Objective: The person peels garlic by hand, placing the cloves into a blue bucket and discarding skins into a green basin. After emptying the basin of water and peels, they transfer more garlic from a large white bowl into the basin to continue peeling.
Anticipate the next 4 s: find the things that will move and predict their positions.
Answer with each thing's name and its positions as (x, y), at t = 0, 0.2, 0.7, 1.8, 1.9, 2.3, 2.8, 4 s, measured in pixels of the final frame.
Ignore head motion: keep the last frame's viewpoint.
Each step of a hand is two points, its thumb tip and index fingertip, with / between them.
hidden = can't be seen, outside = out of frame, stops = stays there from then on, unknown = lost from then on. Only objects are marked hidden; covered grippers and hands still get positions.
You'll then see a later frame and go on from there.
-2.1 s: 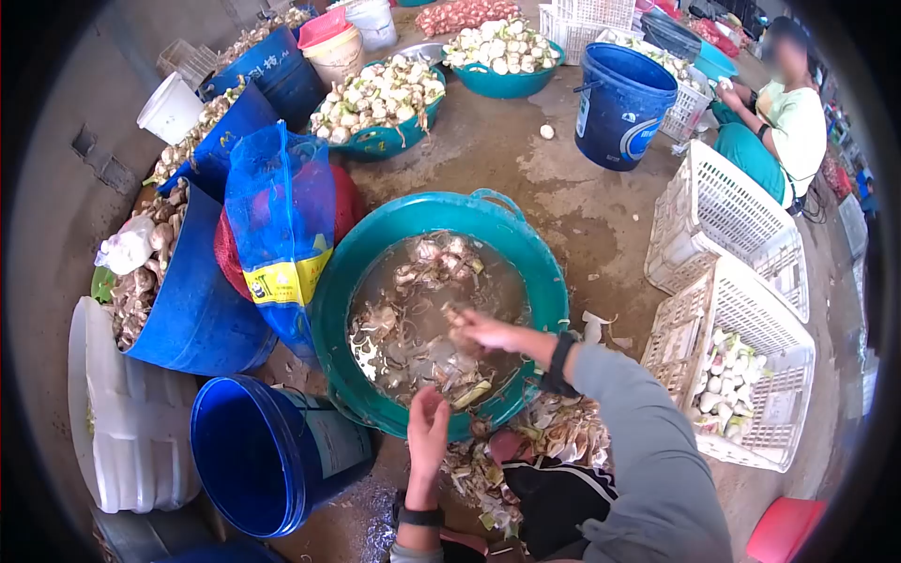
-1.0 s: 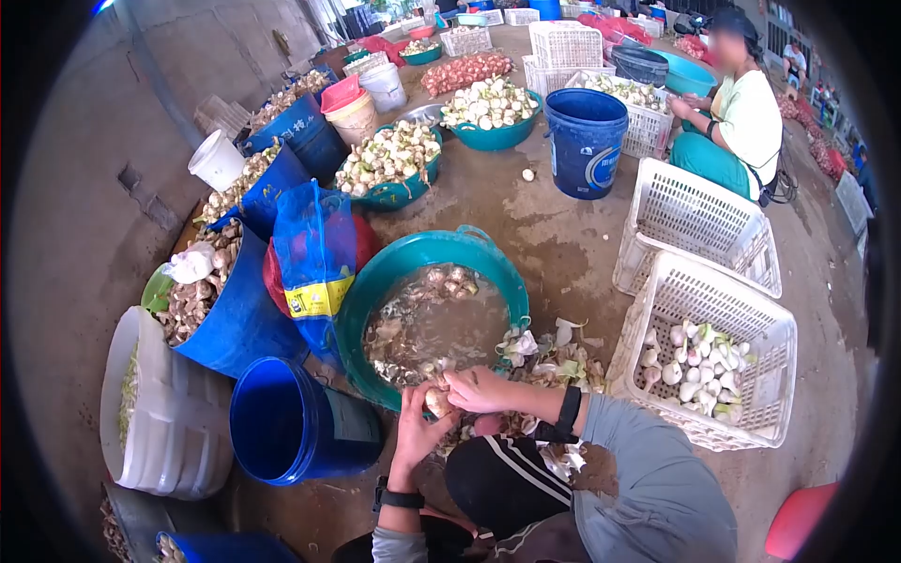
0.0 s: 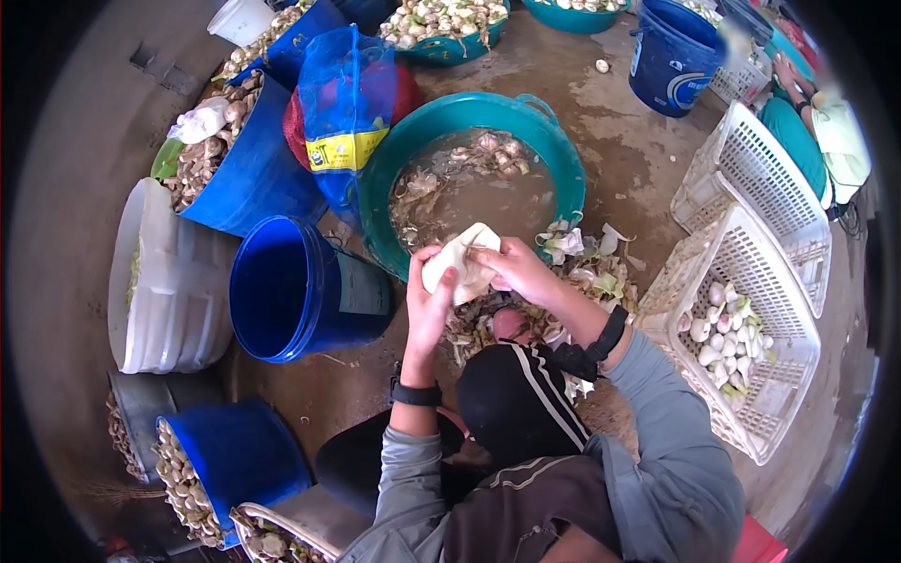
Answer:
garlic bulb with pale stem: (450, 274) (455, 278) (484, 282) (454, 270) (451, 268) (426, 261) (428, 269) hidden
left hand: (454, 269)/(440, 248) (420, 259)/(452, 245) (500, 289)/(467, 250) (439, 246)/(458, 241) (441, 248)/(451, 242) (403, 250)/(422, 233) (414, 257)/(438, 244) (456, 207)/(449, 170)
right hand: (477, 251)/(467, 258) (484, 239)/(468, 237) (506, 225)/(487, 226) (476, 277)/(466, 260) (471, 282)/(464, 268) (531, 302)/(521, 291) (456, 264)/(457, 251) (491, 176)/(488, 171)

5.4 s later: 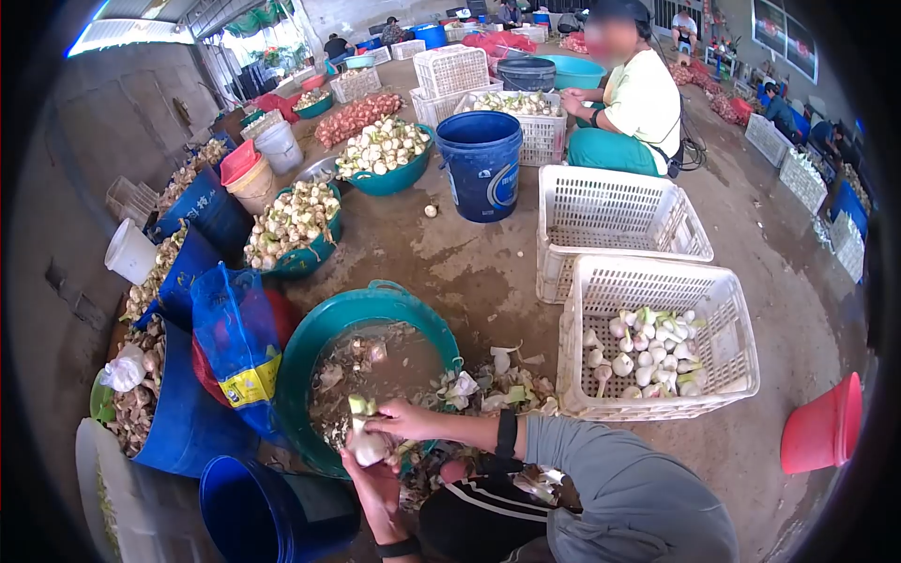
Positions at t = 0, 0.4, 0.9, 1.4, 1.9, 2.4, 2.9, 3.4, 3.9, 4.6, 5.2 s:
garlic bulb with green stem: (367, 443) (365, 439) (379, 436) (362, 453) (217, 475) hidden hidden hidden hidden hidden hidden
garlic bulb with green stem: hidden hidden hidden hidden hidden (349, 406) (321, 411) stops
garlic bulb with pale stem: hidden hidden hidden hidden hidden hidden hidden hidden (349, 420) (370, 443) (382, 443)
left hand: (345, 451)/(359, 432) (338, 450)/(365, 435) (364, 441)/(364, 424) (342, 454)/(349, 437) (208, 474)/(182, 463) (349, 424)/(336, 417) (365, 436)/(357, 428) (364, 437)/(360, 429) (360, 427)/(330, 411) (381, 445)/(350, 430) (356, 444)/(353, 434)
right hand: (366, 428)/(367, 426) (370, 430)/(365, 424) (391, 398)/(387, 405) (458, 410)/(455, 408) (380, 358)/(373, 357) (370, 391)/(370, 394) (379, 356)/(378, 356) (380, 367)/(379, 363) (346, 410)/(355, 419) (368, 427)/(366, 431) (383, 446)/(381, 453)

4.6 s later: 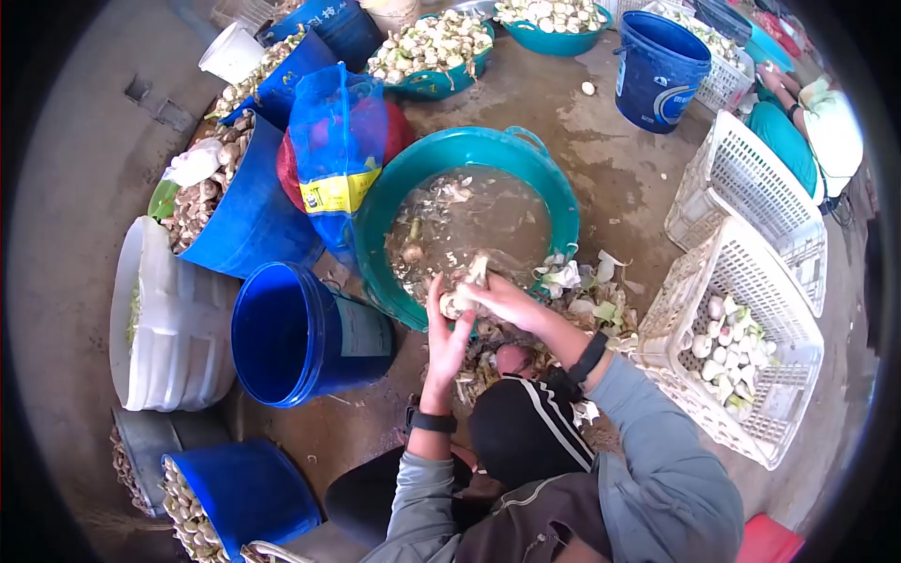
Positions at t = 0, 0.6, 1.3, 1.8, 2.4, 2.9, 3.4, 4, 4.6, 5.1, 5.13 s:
garlic bulb with green stem: (412, 251) (412, 251) (412, 251) (412, 251) (412, 251) (412, 251) (412, 251) (393, 253) (408, 303) (438, 323) (445, 324)
garlic bulb with pale stem: (458, 300) (469, 304) (461, 305) (477, 316) (441, 310) (443, 326) (272, 327) hidden hidden hidden hidden
left hand: (469, 308)/(440, 277) (441, 295)/(440, 281) (436, 293)/(468, 292) (480, 319)/(471, 292) (419, 302)/(436, 287) (425, 306)/(442, 295) (258, 312)/(249, 306) (395, 285)/(376, 257) (448, 306)/(408, 290) (455, 325)/(434, 295) (438, 322)/(433, 296)
right hand: (465, 281)/(458, 284) (468, 308)/(461, 315) (483, 295)/(470, 298) (517, 260)/(505, 267) (542, 313)/(540, 306) (464, 330)/(461, 324) (486, 280)/(483, 279) (423, 250)/(415, 246) (433, 280)/(431, 288) (447, 297)/(445, 304) (444, 303)/(444, 307)

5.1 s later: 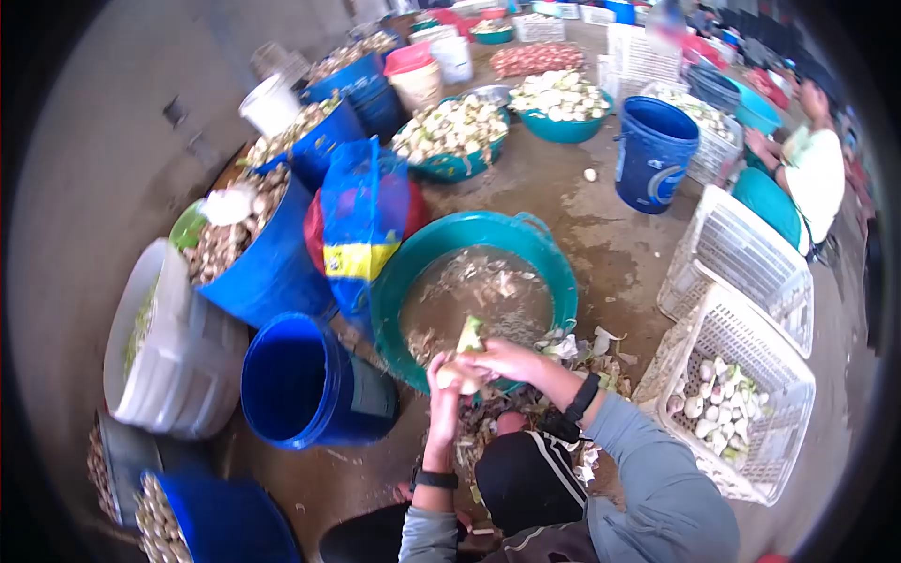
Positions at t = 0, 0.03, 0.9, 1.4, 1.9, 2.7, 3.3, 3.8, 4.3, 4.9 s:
garlic bulb with green stem: (459, 372) (462, 373) (460, 375) (458, 377) (439, 373) hidden hidden hidden hidden hidden
small garlic bulb: hidden hidden hidden hidden hidden (397, 337) (409, 362) (380, 413) (346, 400) (305, 447)
left hand: (468, 380)/(450, 355) (453, 377)/(449, 357) (469, 368)/(463, 363) (433, 367)/(446, 358) (411, 367)/(425, 355) (395, 365)/(373, 336) (425, 370)/(396, 348) (402, 430)/(370, 401) (344, 416)/(338, 389) (300, 477)/(292, 441)
right hand: (462, 357)/(459, 364) (460, 361)/(458, 366) (477, 353)/(473, 353) (547, 321)/(535, 338) (445, 387)/(437, 338) (408, 337)/(413, 340) (429, 356)/(426, 347) (498, 343)/(498, 336) (365, 386)/(360, 373) (315, 421)/(317, 412)

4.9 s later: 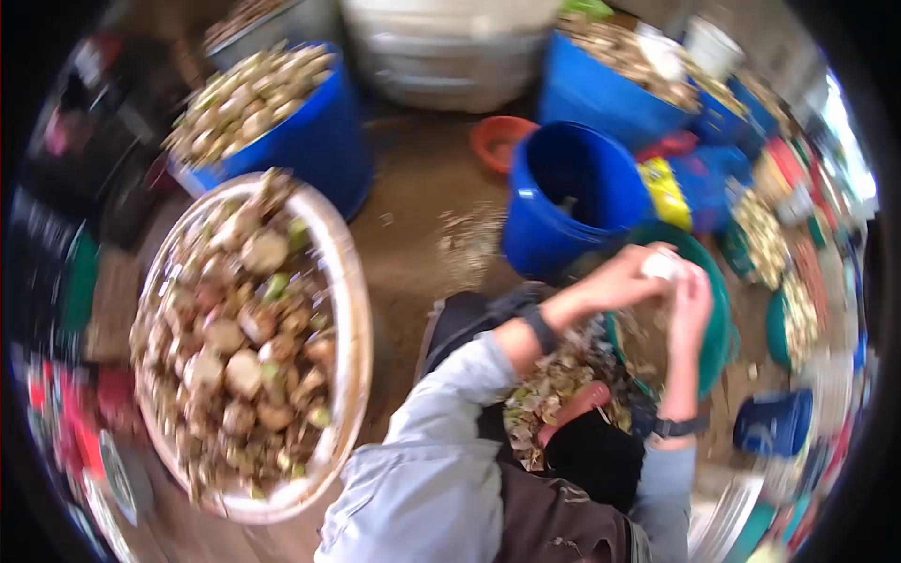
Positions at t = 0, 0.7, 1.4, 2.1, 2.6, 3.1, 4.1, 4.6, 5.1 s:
small garlic bulb: (659, 266) (646, 278) (656, 284) (655, 270) (667, 273) (665, 280) (659, 283) (739, 349) (735, 404)
left hand: (670, 287)/(680, 261) (647, 288)/(656, 265) (654, 295)/(667, 266) (661, 286)/(665, 252) (660, 307)/(675, 283) (663, 279)/(662, 281) (657, 259)/(663, 263) (655, 335)/(670, 317) (725, 371)/(727, 368)
right hand: (683, 269)/(678, 263) (674, 305)/(673, 289) (677, 292)/(672, 286) (662, 289)/(657, 289) (666, 290)/(669, 292) (664, 306)/(672, 307) (656, 279)/(649, 263) (760, 346)/(748, 344) (770, 386)/(754, 378)

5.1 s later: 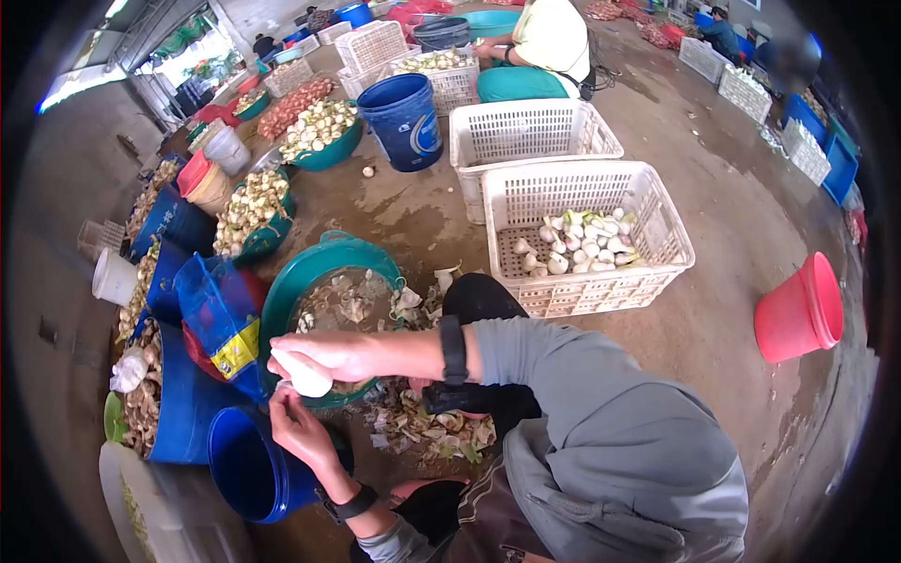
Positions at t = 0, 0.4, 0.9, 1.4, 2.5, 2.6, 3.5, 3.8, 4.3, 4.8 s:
blue plastic bucket: (270, 463) (270, 463) (270, 463) (270, 463) (270, 463) (270, 463) (270, 463) (262, 468) (253, 520) (249, 536)
scrap of garlic skin: hidden hidden hidden (359, 319) (309, 336) (299, 341) hidden hidden hidden hidden
left hand: (291, 394)/(288, 391) (337, 498)/(314, 478) (286, 369)/(285, 367) (316, 342)/(311, 343) (207, 304)/(205, 292) (200, 303)/(198, 291) (211, 463)/(203, 464) (264, 516)/(267, 523) outside (271, 547)/(296, 552)
right hand: (274, 339)/(276, 368) (489, 203)/(490, 188) (309, 321)/(306, 320) (340, 317)/(335, 311) (316, 339)/(316, 338) (311, 347)/(311, 346) (272, 370)/(276, 369) (248, 427)/(273, 410) (231, 492)/(239, 466) (371, 354)/(371, 352)

